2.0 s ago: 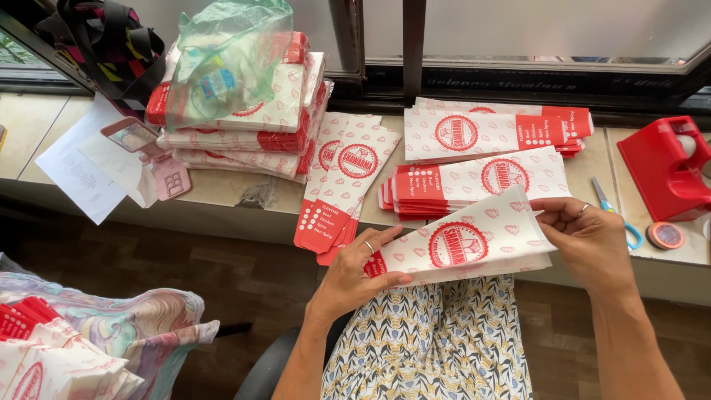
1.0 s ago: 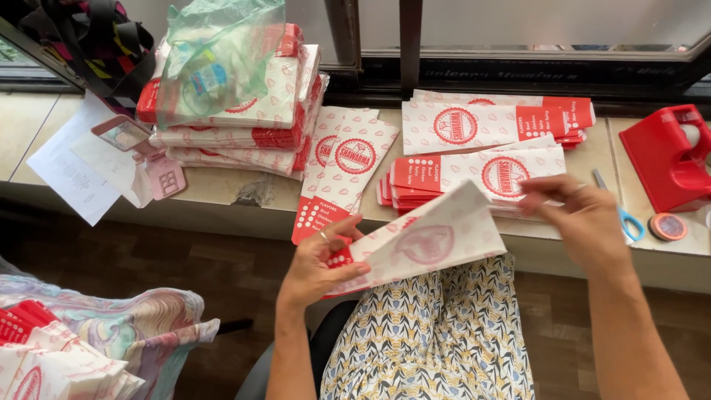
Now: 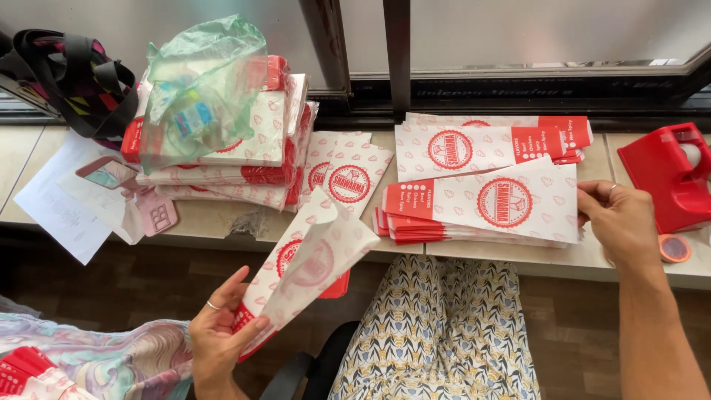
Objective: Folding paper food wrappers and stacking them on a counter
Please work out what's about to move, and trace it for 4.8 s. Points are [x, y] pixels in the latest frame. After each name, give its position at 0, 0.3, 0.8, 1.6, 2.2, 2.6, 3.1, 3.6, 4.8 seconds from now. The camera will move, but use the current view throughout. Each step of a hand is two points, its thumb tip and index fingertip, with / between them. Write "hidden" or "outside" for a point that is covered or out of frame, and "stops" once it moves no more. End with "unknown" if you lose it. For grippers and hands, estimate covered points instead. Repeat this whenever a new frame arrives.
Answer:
bunch of red and white paper wrappers: [298, 269] [410, 267] [436, 271] [374, 268] [416, 278] [307, 268] [427, 279] [315, 267] [306, 274]
red and white paper wrapper: hidden hidden [442, 262] [471, 203] [471, 203] hidden hidden hidden hidden
red and white paper wrapper: hidden hidden hidden hidden [452, 252] [485, 200] [481, 199] hidden hidden
red and white paper wrapper: hidden hidden hidden hidden hidden hidden [431, 272] [494, 199] hidden
left hand: [272, 318]/[245, 268] [361, 304]/[350, 249] [393, 313]/[378, 247] [335, 318]/[316, 261] [373, 312]/[358, 253] [279, 324]/[249, 273] [378, 322]/[365, 259] [287, 325]/[259, 272] [282, 331]/[252, 277]
right hand: [575, 192]/[572, 192] [508, 240]/[506, 217] [512, 239]/[508, 237] [551, 208]/[548, 197] [531, 228]/[531, 218] [580, 195]/[579, 192] [498, 249]/[496, 235] [568, 189]/[573, 183] [565, 193]/[569, 188]

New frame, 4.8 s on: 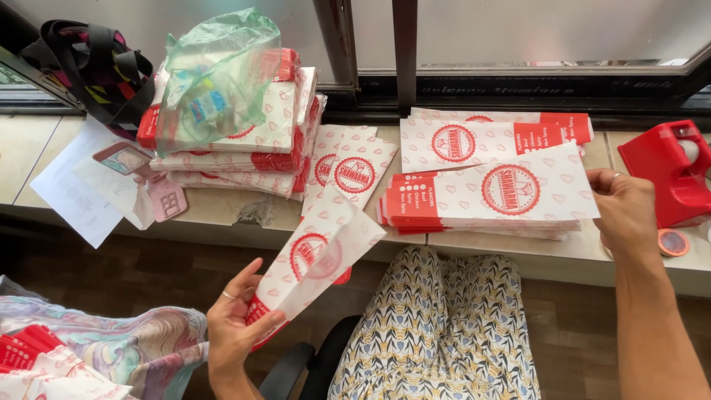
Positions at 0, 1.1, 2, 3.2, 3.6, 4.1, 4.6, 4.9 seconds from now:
bunch of red and white paper wrappers: [311, 260] [339, 235] hidden hidden hidden hidden hidden hidden
left hand: [286, 313]/[259, 262] [312, 288]/[284, 236] [467, 227]/[455, 171] [477, 234]/[460, 176] [451, 215]/[458, 181] [437, 221]/[445, 199] [455, 235]/[448, 200] [454, 234]/[448, 195]
right hand: [565, 188]/[569, 183] [577, 179]/[586, 173] [580, 179]/[577, 172] [485, 244]/[492, 174] [486, 229]/[492, 174] [502, 204]/[502, 168] [472, 204]/[476, 176] [470, 199]/[478, 180]

